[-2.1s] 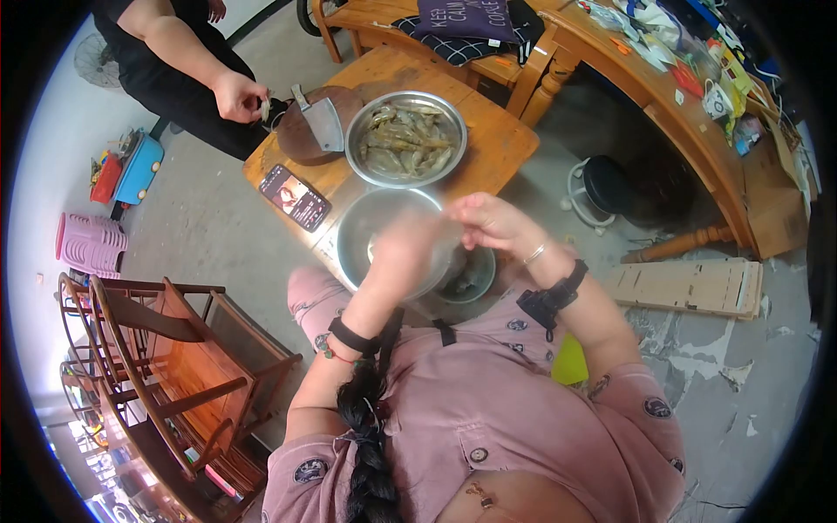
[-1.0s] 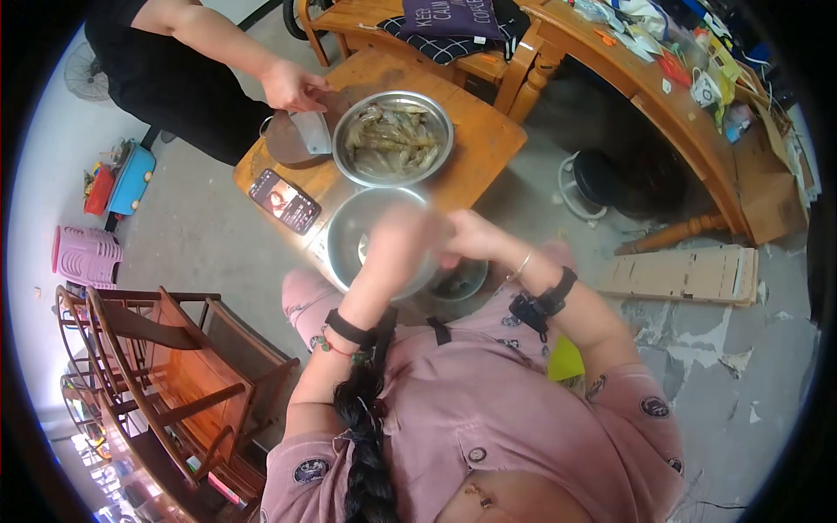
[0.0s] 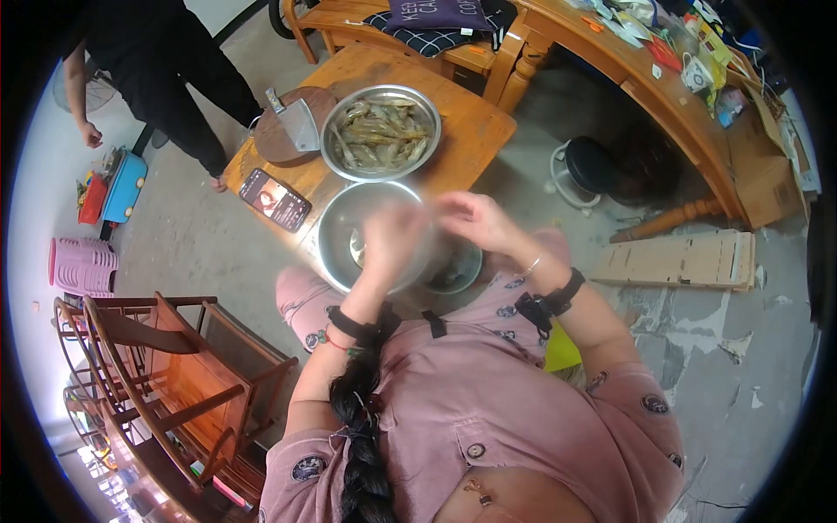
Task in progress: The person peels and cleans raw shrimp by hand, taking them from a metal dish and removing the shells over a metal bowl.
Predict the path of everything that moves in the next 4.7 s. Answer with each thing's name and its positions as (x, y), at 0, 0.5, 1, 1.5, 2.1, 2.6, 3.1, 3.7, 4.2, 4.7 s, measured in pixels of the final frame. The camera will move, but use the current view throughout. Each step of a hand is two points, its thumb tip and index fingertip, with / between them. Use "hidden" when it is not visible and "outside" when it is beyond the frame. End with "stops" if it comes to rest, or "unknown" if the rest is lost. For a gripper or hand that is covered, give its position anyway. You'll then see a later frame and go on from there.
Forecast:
raw shrimp: (432, 213) (429, 210) (434, 219) (425, 224) (423, 217) (427, 232) (425, 246) hidden hidden hidden
left hand: (420, 212)/(417, 210) (417, 208)/(420, 209) (408, 214)/(419, 218) (401, 216)/(412, 218) (402, 211)/(414, 213) (409, 226)/(420, 224) (413, 247)/(414, 246) (366, 223)/(366, 224) (361, 173)/(356, 167) (351, 150)/(350, 152)
right hand: (439, 221)/(432, 204) (432, 208)/(428, 197) (438, 220)/(427, 206) (433, 221)/(419, 209) (427, 219)/(420, 202) (438, 235)/(424, 219) (445, 243)/(431, 232) (466, 217)/(470, 215) (458, 228)/(463, 224) (463, 218)/(463, 215)

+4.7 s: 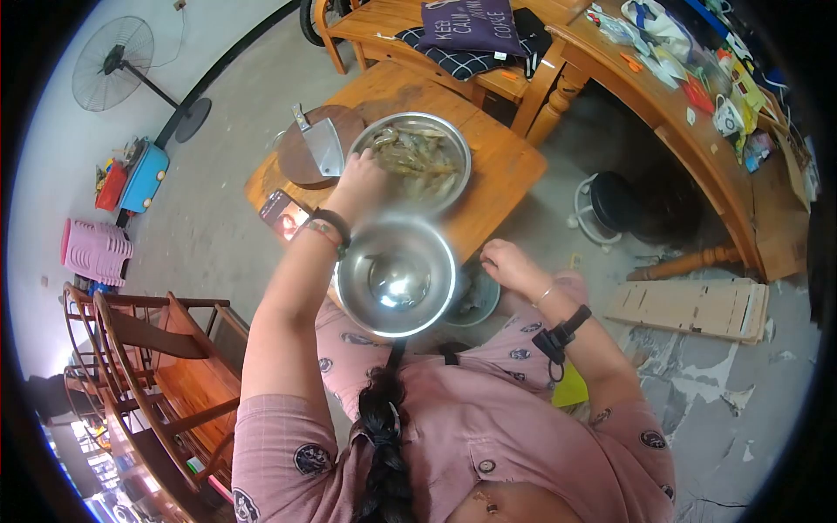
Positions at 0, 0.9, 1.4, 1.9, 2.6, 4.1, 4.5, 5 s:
raw shrimp: hidden (414, 219) (425, 260) (426, 269) hidden (428, 278) (421, 265) (430, 266)
left hand: (377, 183)/(376, 184) (407, 225)/(415, 227) (415, 261)/(422, 266) (420, 276)/(410, 261) (417, 272)/(415, 270) (416, 288)/(419, 278) (411, 263)/(402, 260) (419, 260)/(412, 259)
right hand: (486, 262)/(486, 259) (452, 245)/(429, 223) (432, 279)/(419, 261) (429, 281)/(430, 270) (421, 291)/(431, 277) (430, 277)/(450, 285) (422, 274)/(437, 272) (430, 263)/(440, 278)

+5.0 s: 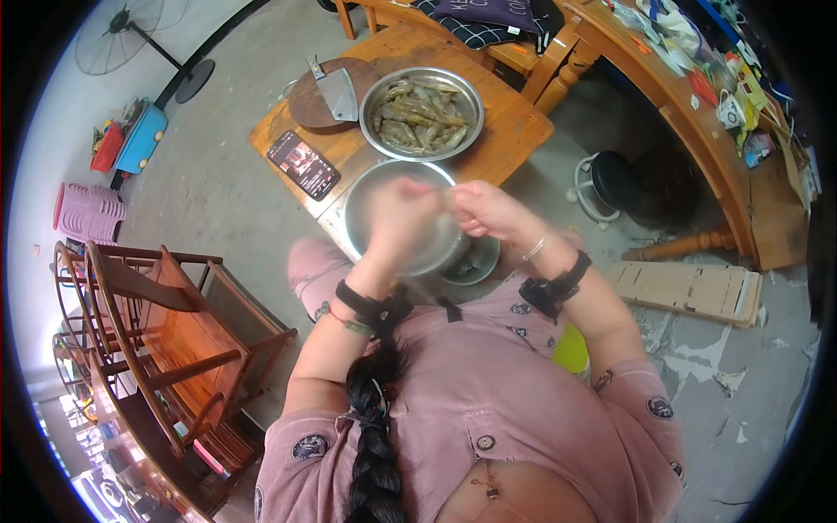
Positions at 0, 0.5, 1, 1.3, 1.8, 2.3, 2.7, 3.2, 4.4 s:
raw shrimp: (446, 199) (452, 203) (425, 198) (411, 195) (416, 201) (419, 197) (421, 196) (420, 211) (425, 205)
left hand: (434, 193)/(428, 192) (444, 204)/(437, 202) (435, 193)/(423, 192) (411, 184)/(405, 181) (408, 199)/(404, 188) (417, 207)/(419, 208) (421, 205)/(424, 209) stops
right hand: (447, 194)/(455, 210) (451, 201)/(465, 214) (453, 207)/(465, 211) (483, 205)/(492, 208) (461, 203)/(466, 192) (427, 207)/(426, 193) (427, 215)/(432, 200) (424, 207)/(420, 202) (425, 208)/(427, 207)

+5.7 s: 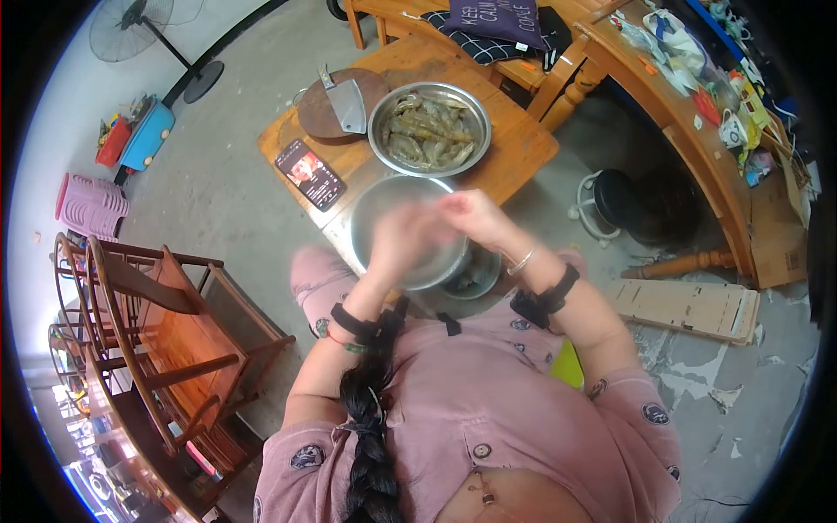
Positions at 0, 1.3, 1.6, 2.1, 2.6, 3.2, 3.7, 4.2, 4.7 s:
raw shrimp: (438, 207) (444, 210) (447, 214) (412, 207) (409, 213) hidden hidden hidden (428, 221)
left hand: (431, 215)/(434, 215) (436, 225)/(442, 214) (439, 226)/(441, 213) (404, 204)/(409, 187) (399, 210)/(394, 192) (414, 219)/(408, 200) (422, 226)/(418, 233) (429, 224)/(428, 227) (426, 224)/(428, 225)
right hand: (438, 209)/(430, 208) (447, 209)/(441, 208) (446, 210)/(440, 210) (473, 217)/(472, 218) (499, 237)/(499, 237) (437, 229)/(427, 213) (436, 235)/(435, 224) (438, 234)/(433, 223) (433, 226)/(429, 219)

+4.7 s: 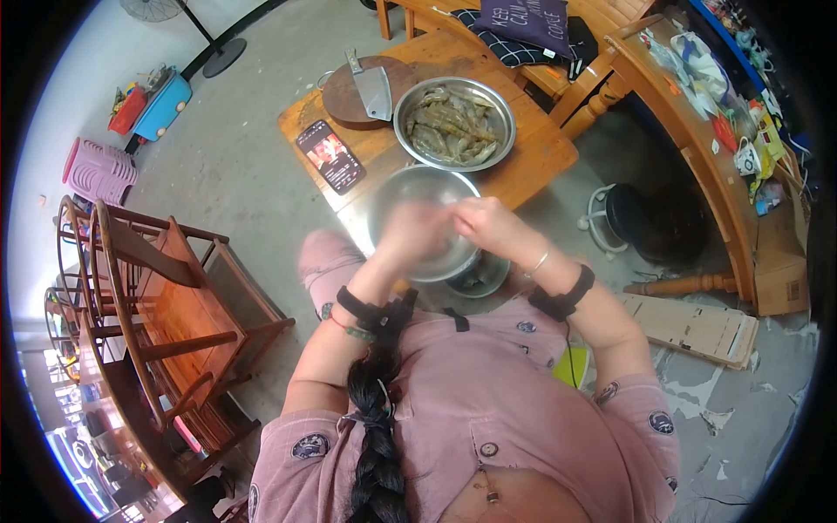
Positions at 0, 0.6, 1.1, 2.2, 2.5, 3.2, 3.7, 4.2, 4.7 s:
raw shrimp: (450, 213) (448, 216) (449, 215) (451, 207) (451, 204) (456, 213) (463, 216) (432, 199) (429, 206)
left hand: (446, 217)/(448, 218) (443, 217)/(444, 220) (443, 218)/(444, 221) (444, 207)/(449, 214) (444, 206)/(449, 210) (444, 198)/(445, 185) (451, 199)/(450, 191) (423, 187)/(418, 180) (421, 201)/(422, 203)
right hand: (456, 219)/(452, 211) (455, 221)/(458, 219) (455, 215)/(452, 211) (452, 213)/(447, 205) (459, 206)/(454, 200) (455, 207)/(449, 209) (459, 221)/(457, 224) (506, 240)/(500, 240) (519, 242)/(518, 242)

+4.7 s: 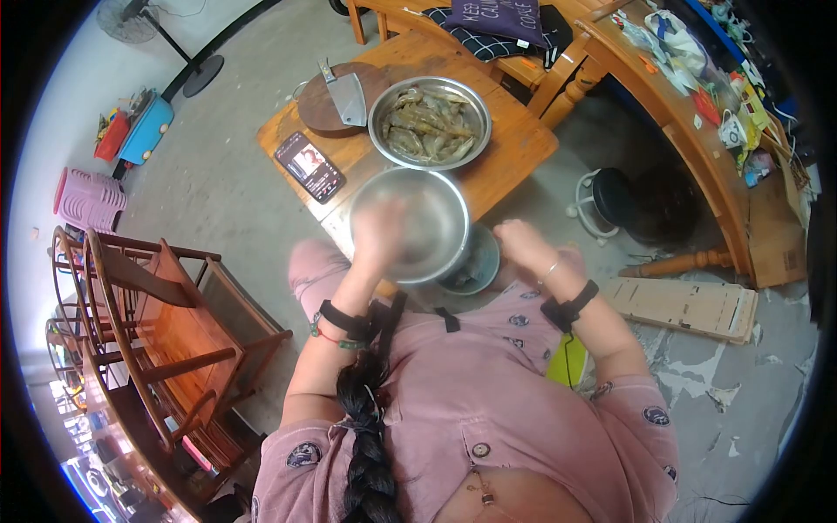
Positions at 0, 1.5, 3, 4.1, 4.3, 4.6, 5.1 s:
raw shrimp: (408, 208) (428, 215) (438, 217) (423, 206) stops
left hand: (399, 203)/(401, 205) (428, 216)/(427, 226) (423, 207)/(424, 197) (408, 206)/(411, 219) (415, 206)/(420, 217) (420, 209)/(428, 219) (424, 209)/(430, 222)
right hand: (504, 235)/(502, 235) (438, 225)/(438, 222) (437, 209)/(427, 213) (492, 219)/(486, 213) (453, 217)/(444, 195) (442, 217)/(435, 204) (439, 218)/(431, 211)

